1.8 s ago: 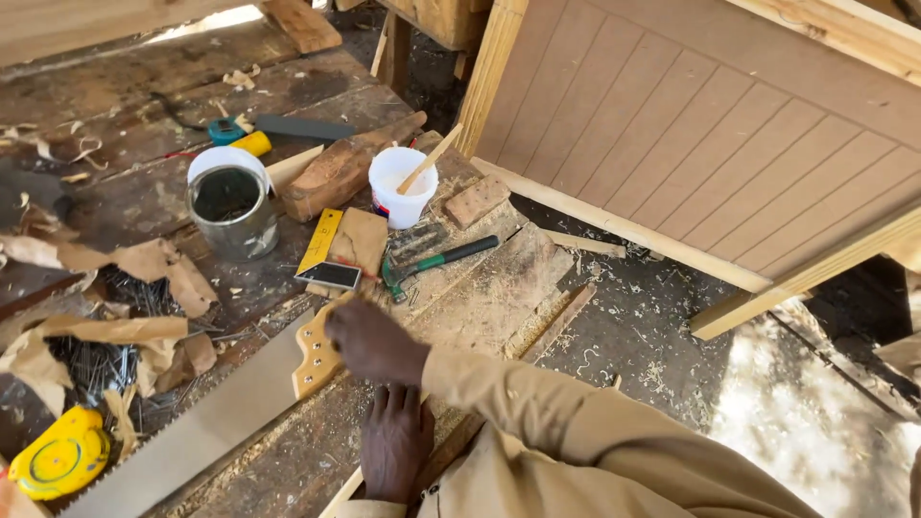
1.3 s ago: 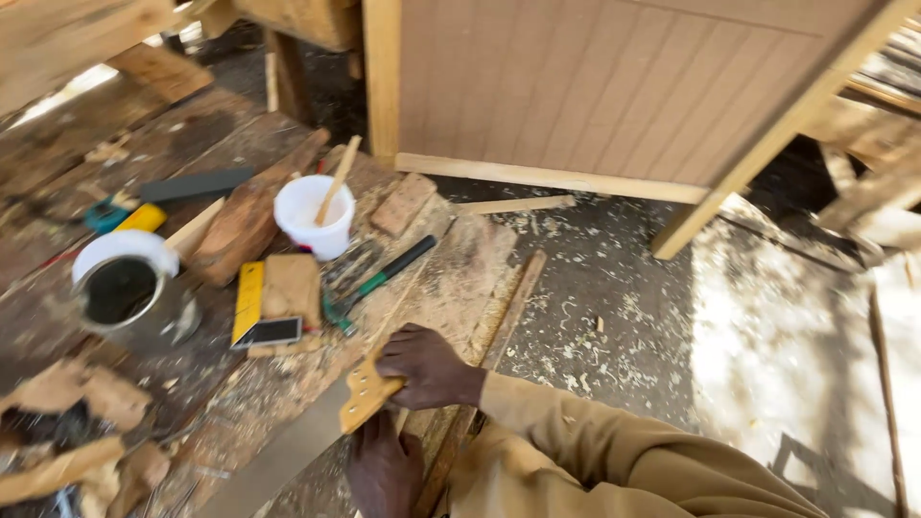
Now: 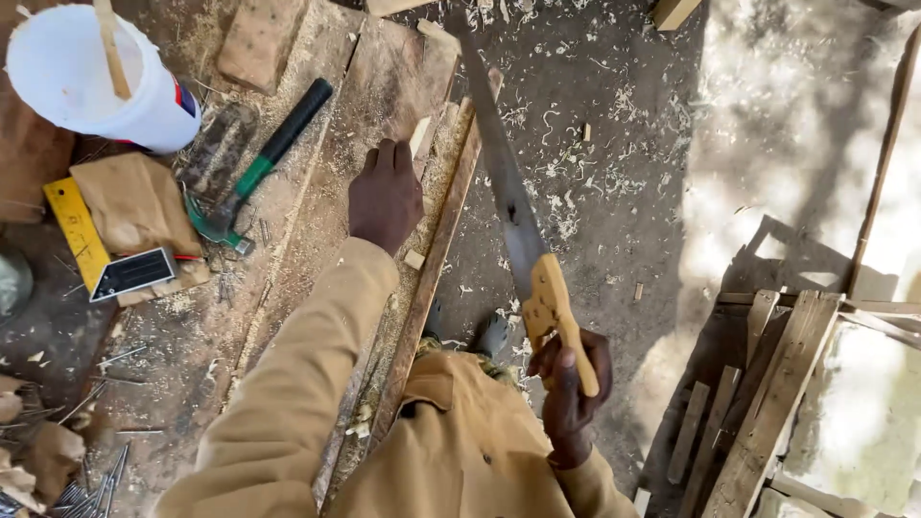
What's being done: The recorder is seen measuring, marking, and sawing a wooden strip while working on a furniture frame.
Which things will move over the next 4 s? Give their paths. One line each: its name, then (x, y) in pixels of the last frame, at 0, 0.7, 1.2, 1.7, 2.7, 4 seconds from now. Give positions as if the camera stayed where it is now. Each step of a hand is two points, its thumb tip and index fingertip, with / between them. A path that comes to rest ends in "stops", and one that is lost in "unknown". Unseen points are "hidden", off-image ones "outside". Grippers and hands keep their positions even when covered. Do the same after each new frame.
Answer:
hand saw with wooden handle: (511, 209) (486, 221) (489, 227) (504, 237) (489, 239) (412, 131)
green and black claw hammer: (259, 167) (259, 167) (259, 167) (259, 167) (259, 167) (237, 197)
left hand: (413, 193)/(399, 155) (401, 174)/(418, 127) (409, 160)/(413, 161) (406, 162)/(409, 156) (388, 157)/(394, 127) (267, 243)/(254, 222)
right hand: (569, 349)/(557, 341) (560, 349)/(552, 309) (571, 344)/(552, 307) (603, 365)/(580, 332) (587, 354)/(566, 321) (513, 241)/(499, 217)

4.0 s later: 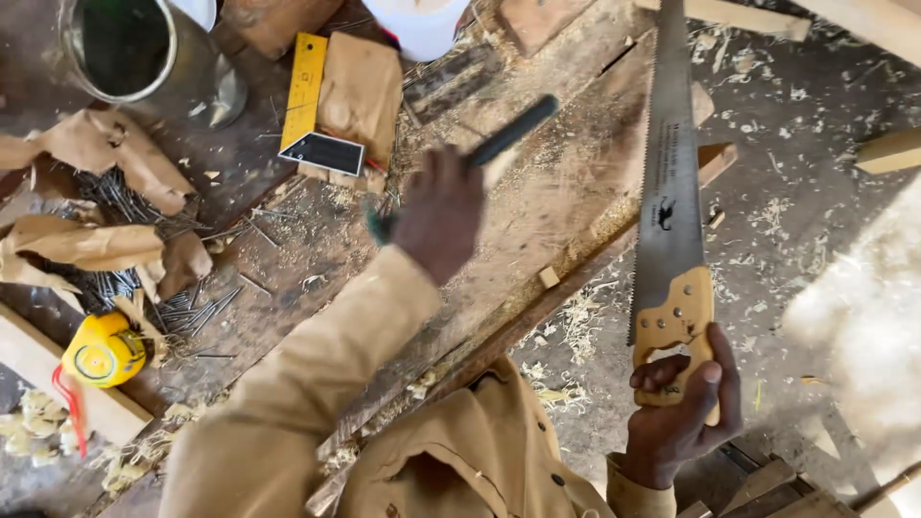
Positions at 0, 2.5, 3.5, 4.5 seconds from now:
hand saw with wooden handle: (669, 201) (676, 95) (681, 35) (694, 131)
green and black claw hammer: (468, 161) (268, 178) stops
left hand: (451, 204)/(449, 179) (576, 39)/(554, 43) (597, 8)/(574, 2) (587, 19)/outside
right hand: (708, 364)/(693, 324) (707, 241)/(698, 206) (716, 138)/(714, 101) (704, 270)/(702, 235)

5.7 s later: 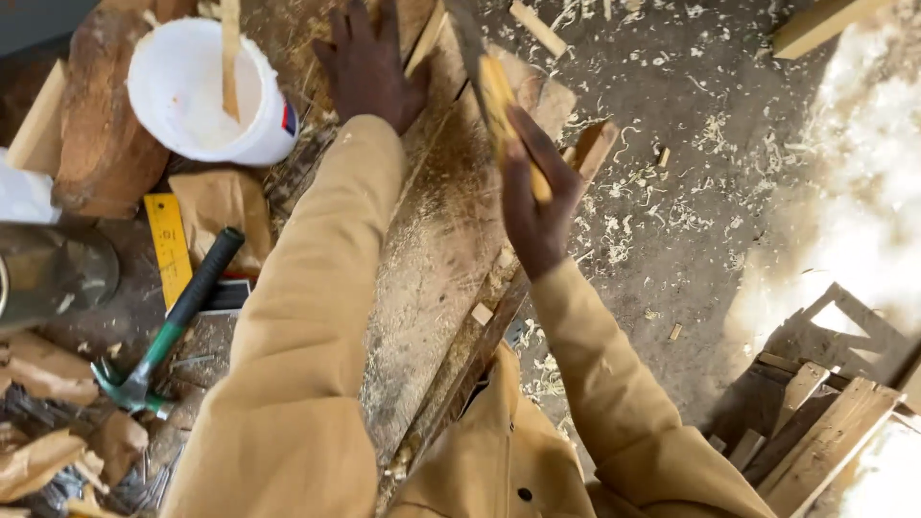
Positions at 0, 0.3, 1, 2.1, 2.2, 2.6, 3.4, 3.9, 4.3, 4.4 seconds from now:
hand saw with wooden handle: (472, 50) (503, 170) (425, 102) (375, 132) (397, 182) (390, 133) (550, 248) (589, 281) (572, 270) (578, 271)
long thin pale wooden strip: (426, 39) (422, 49) (399, 97) hidden hidden hidden (510, 191) (517, 201) (513, 215) hidden
left hand: (423, 75)/(381, 1) (416, 73)/(375, 5) (381, 144)/(374, 122) (358, 137)/(338, 96) (358, 145)/(334, 96) (372, 158)/(342, 108) (492, 211)/(489, 163) (489, 205)/(484, 174) (486, 210)/(479, 202) (489, 208)/(481, 201)
right hand: (531, 174)/(525, 144) (573, 305)/(565, 273) (507, 235)/(498, 203) (465, 231)/(452, 195) (497, 302)/(484, 266) (463, 209)/(451, 174) (598, 376)/(594, 341) (623, 389)/(623, 352) (600, 374)/(602, 340) (589, 344)/(591, 311)

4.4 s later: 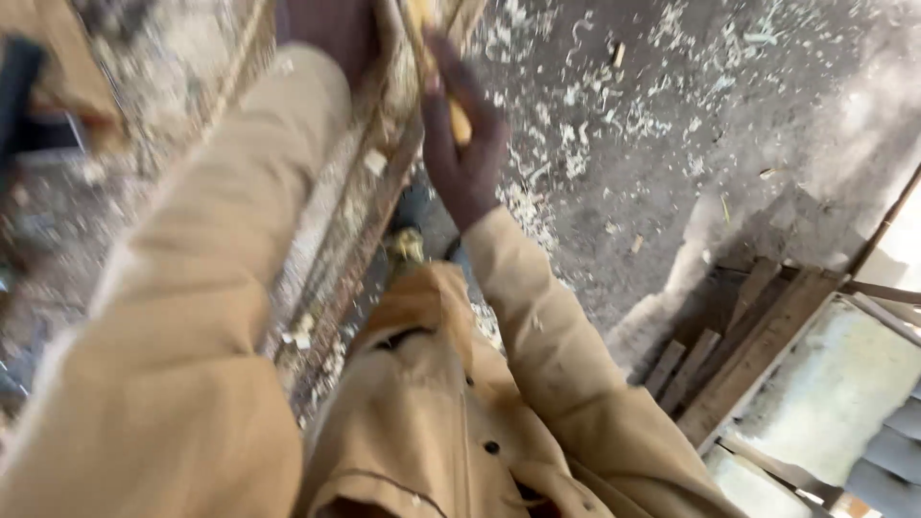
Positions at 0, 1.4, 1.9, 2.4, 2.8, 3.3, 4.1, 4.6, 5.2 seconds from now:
hand saw with wooden handle: (424, 22) (445, 70) (465, 121) (450, 115) (486, 208) (29, 323) (132, 311) stops
long thin pale wooden strip: hidden hidden hidden hidden (319, 118) outside outside outside outside
red striped pencil: (87, 115) (87, 115) (87, 115) (87, 115) (87, 115) (106, 100) (142, 72) outside outside
left hand: (361, 18)/(352, 11) (364, 9)/(364, 11) (361, 21)/(358, 22) (365, 5)/outside (316, 166)/(300, 116) outside outside outside outside
right hand: (453, 126)/(454, 86) (491, 183)/(482, 143) (509, 236)/(503, 201) (526, 288)/(522, 253) (575, 358)/(567, 317) (171, 380)/(99, 385) (141, 91)/(145, 75) outside outside

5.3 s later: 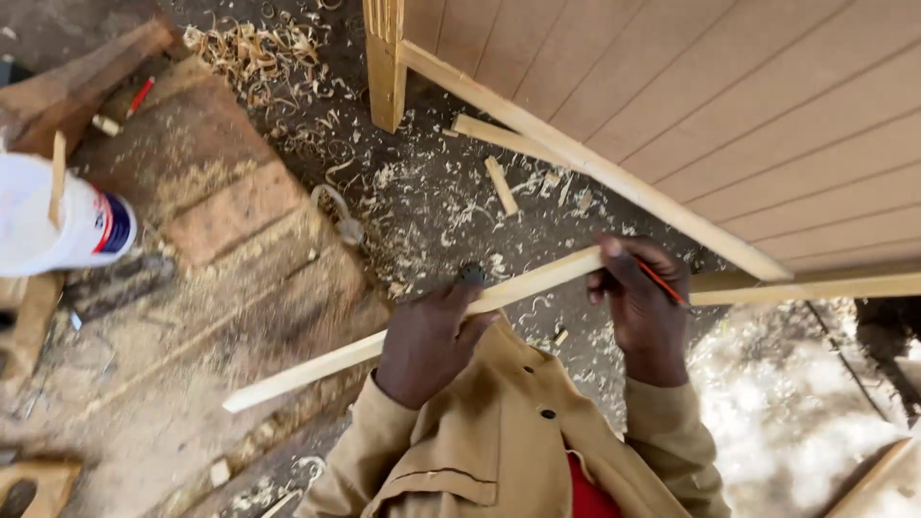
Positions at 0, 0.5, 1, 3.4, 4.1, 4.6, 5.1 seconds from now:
long thin pale wooden strip: (424, 325) outside outside outside outside outside outside
red striped pencil: (658, 281) outside outside outside outside outside outside
left hand: (494, 317)/(482, 292) (541, 23)/(525, 4) outside outside outside outside outside
right hand: (612, 253)/(601, 244) outside outside outside outside outside outside

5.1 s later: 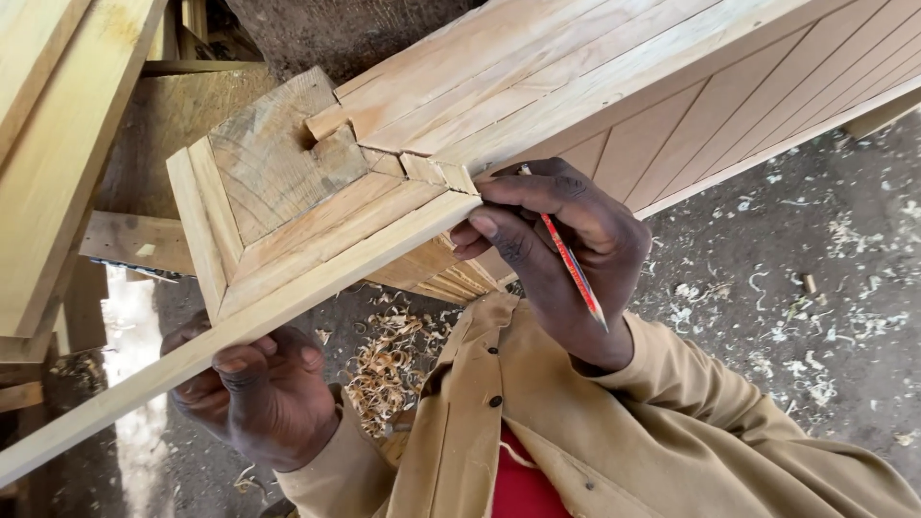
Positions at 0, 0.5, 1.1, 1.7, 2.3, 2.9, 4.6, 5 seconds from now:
long thin pale wooden strip: (237, 331) (255, 325) (226, 330) (231, 324) (230, 322) (250, 337) (184, 383) (191, 389)
red striped pencil: (570, 263) (583, 247) (571, 246) (549, 239) (534, 243) (591, 252) (580, 14) (220, 199)
left hand: (234, 360)/(249, 354) (225, 362)/(228, 360) (227, 359)/(233, 351) (224, 343)/(228, 326) (216, 339)/(216, 323) (243, 338)/(240, 333) (258, 341)/(267, 314) (266, 347)/(282, 320)
right hand: (492, 213)/(487, 187) (500, 212)/(496, 182) (484, 209)/(479, 188) (475, 197)/(472, 178) (476, 195)/(475, 175) (544, 188)/(543, 175) (598, 7)/(638, 47) (210, 212)/(235, 197)

